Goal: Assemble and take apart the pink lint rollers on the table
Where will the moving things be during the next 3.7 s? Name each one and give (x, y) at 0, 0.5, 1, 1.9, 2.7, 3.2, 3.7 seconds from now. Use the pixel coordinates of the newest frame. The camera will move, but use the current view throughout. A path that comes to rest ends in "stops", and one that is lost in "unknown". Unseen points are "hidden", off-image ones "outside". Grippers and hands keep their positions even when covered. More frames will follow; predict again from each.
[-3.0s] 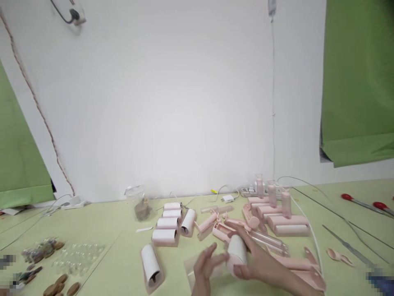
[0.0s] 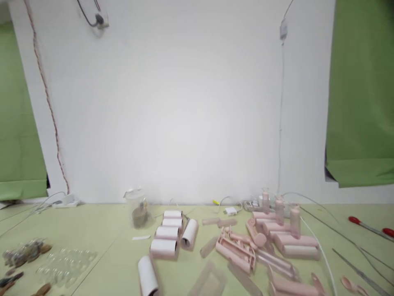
translucent pink roller handle: hidden hidden hidden hidden (223, 274) (221, 283) (228, 293)

